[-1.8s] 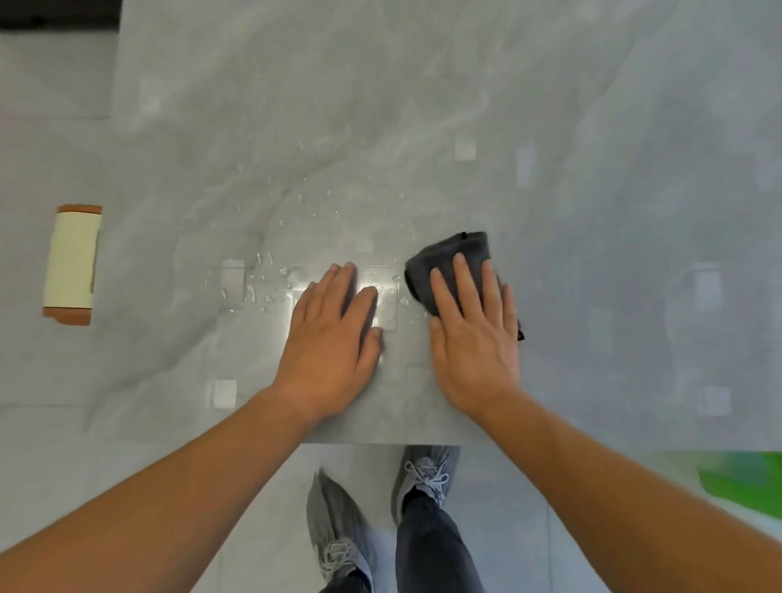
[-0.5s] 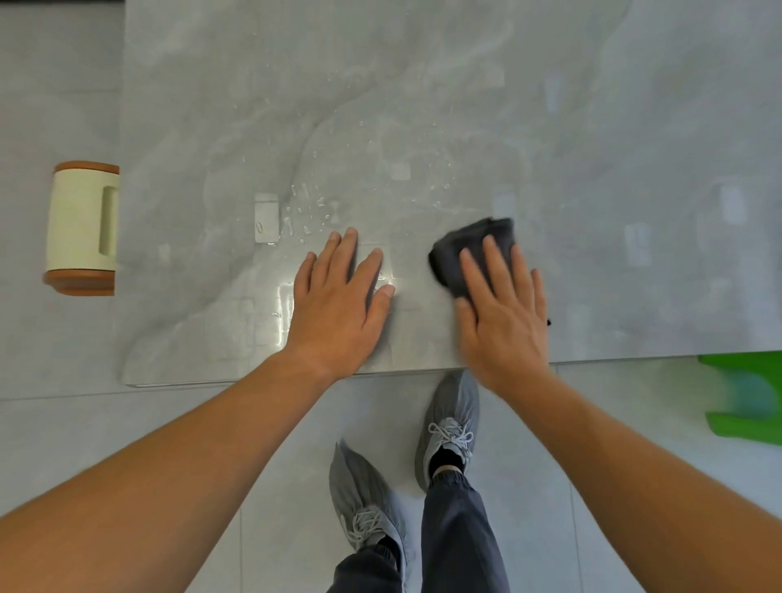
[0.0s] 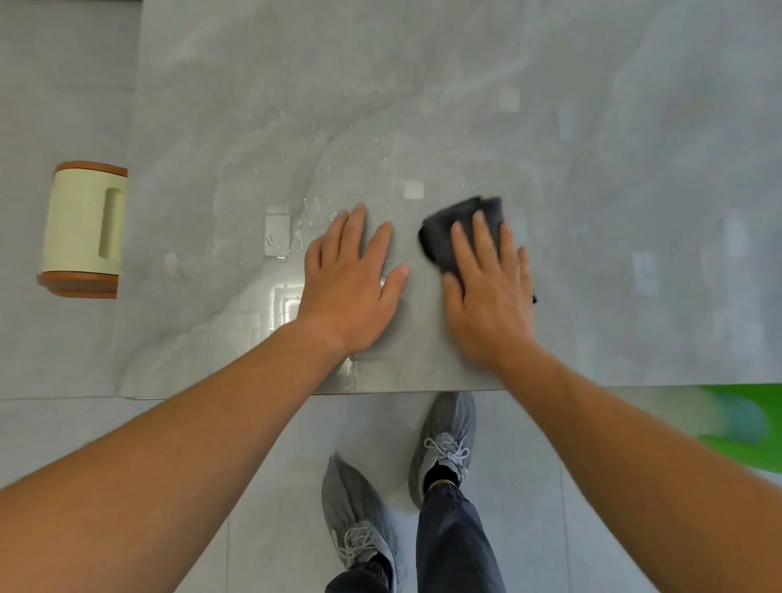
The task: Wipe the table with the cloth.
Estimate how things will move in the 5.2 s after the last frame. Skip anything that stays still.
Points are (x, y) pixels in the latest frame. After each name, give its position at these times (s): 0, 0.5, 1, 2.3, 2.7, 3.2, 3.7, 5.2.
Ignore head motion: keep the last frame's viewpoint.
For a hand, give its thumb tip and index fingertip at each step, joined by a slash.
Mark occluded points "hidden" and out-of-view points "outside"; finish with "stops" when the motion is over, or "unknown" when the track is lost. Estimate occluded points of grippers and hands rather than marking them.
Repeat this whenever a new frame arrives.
dark gray folded cloth: (470, 246) (472, 188) (475, 135) (420, 13) outside outside outside (377, 124)
left hand: (399, 262)/(382, 220) (405, 257)/(386, 225) (407, 198)/(386, 166) (344, 37)/(335, 9) (340, 28)/(335, 6) (321, 35)/(309, 13) (314, 48)/(304, 27) (293, 186)/(277, 151)
right hand: (449, 273)/(460, 224) (453, 218)/(456, 174) (458, 168)/(457, 128) (413, 45)/(406, 17) (387, 5)/outside outside outside (364, 159)/(361, 114)

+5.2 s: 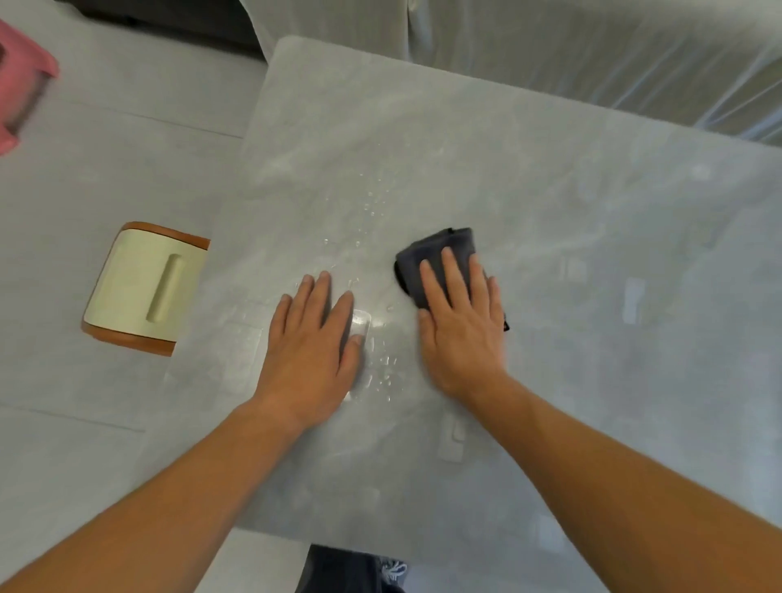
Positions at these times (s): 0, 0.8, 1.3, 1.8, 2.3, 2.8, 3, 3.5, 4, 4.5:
dark gray folded cloth: (446, 276) (466, 322) (454, 360) (442, 435) (412, 457) (386, 375) (331, 421) (333, 382) (362, 312) (377, 241)
left hand: (354, 329)/(346, 286) (335, 370)/(338, 321) (311, 442)/(317, 386) (294, 480)/(295, 416) (256, 476)/(263, 413) (246, 440)/(254, 380) (259, 436)/(260, 371) (254, 420)/(255, 367) (281, 297)/(275, 256) (303, 226)/(297, 194)
right hand: (426, 307)/(432, 262) (448, 351)/(454, 307) (431, 383)/(445, 336) (418, 465)/(432, 414) (384, 479)/(407, 431) (359, 394)/(380, 348) (308, 466)/(310, 414) (312, 426)/(313, 376) (343, 351)/(343, 308) (363, 277)/(360, 240)

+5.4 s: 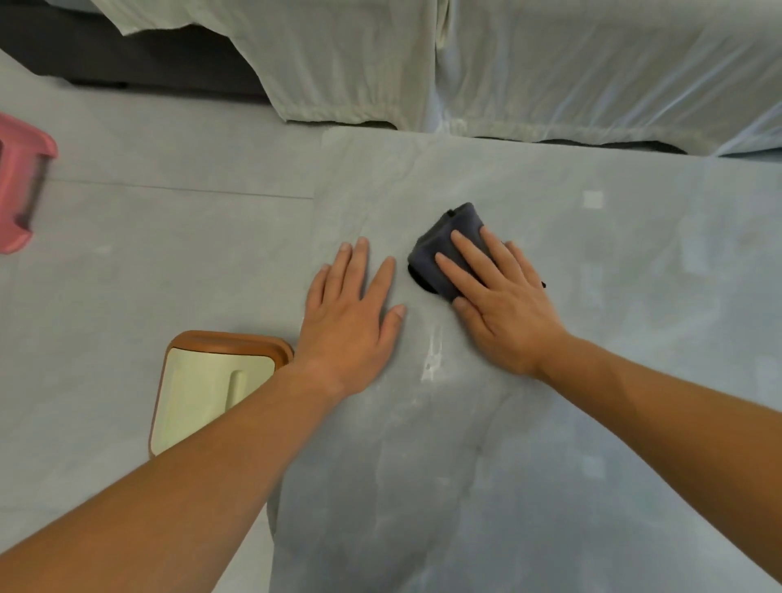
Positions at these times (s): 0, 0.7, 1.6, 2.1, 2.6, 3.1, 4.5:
dark gray folded cloth: (463, 254) (434, 146) (391, 180) (410, 259) (422, 313) (333, 333) (373, 469)
left hand: (398, 301)/(386, 252) (379, 344)/(363, 295) (383, 382)/(368, 331) (380, 424)/(361, 363) (380, 461)/(360, 403) (380, 486)/(359, 425) outside/(341, 551)
right hand: (456, 298)/(440, 257) (416, 167)/(418, 127) (382, 215)/(374, 172) (407, 302)/(395, 258) (413, 357)/(405, 309) (348, 371)/(316, 334) (374, 516)/(355, 466)

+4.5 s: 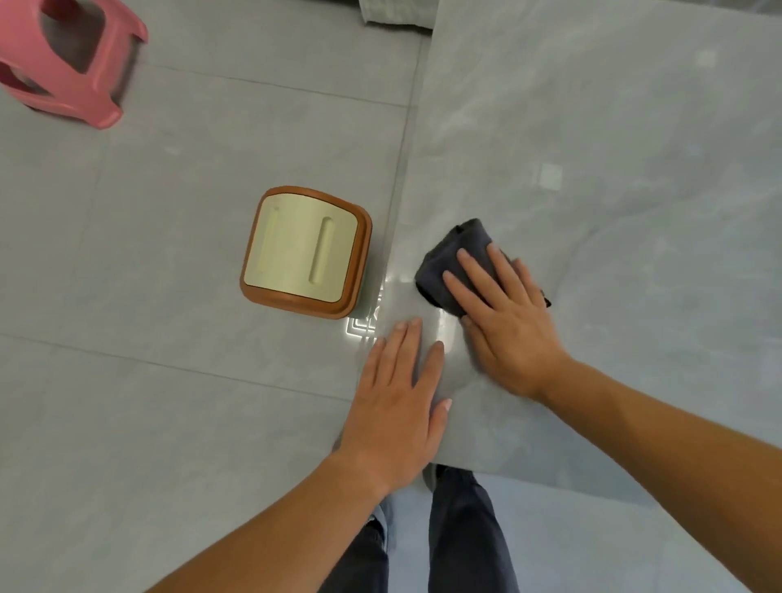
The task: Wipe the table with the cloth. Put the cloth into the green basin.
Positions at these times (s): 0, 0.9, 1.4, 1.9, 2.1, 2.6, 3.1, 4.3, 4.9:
dark gray folded cloth: (470, 271) (453, 288) (502, 359) (500, 396) (456, 392) (401, 381) (539, 329) (620, 452) outside
left hand: (446, 393)/(433, 339) (435, 428)/(426, 375) (440, 425)/(425, 373) (416, 323)/(404, 278) (432, 268)/(426, 223) (448, 262)/(451, 224) (453, 272)/(453, 230) (630, 426)/(604, 400) outside
right hand: (467, 311)/(453, 270) (454, 331)/(437, 288) (504, 402)/(486, 356) (486, 440)/(483, 390) (444, 433)/(436, 389) (396, 420)/(383, 377) (517, 354)/(529, 312) (633, 443)/(675, 432) outside

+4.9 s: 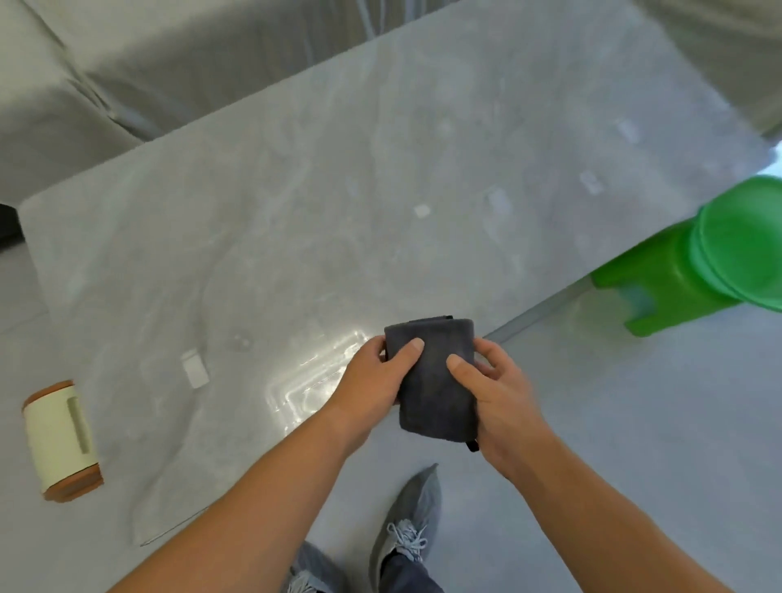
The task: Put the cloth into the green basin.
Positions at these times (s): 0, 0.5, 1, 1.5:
dark gray folded cloth: (434, 378) (706, 312) (751, 262) (721, 270)
left hand: (420, 339)/(414, 336) (699, 287)/(670, 272) (742, 254)/(757, 237) (708, 269)/(724, 247)
right hand: (449, 359)/(454, 340) (725, 318)/(737, 307) (762, 264)/outside (708, 288)/(736, 275)

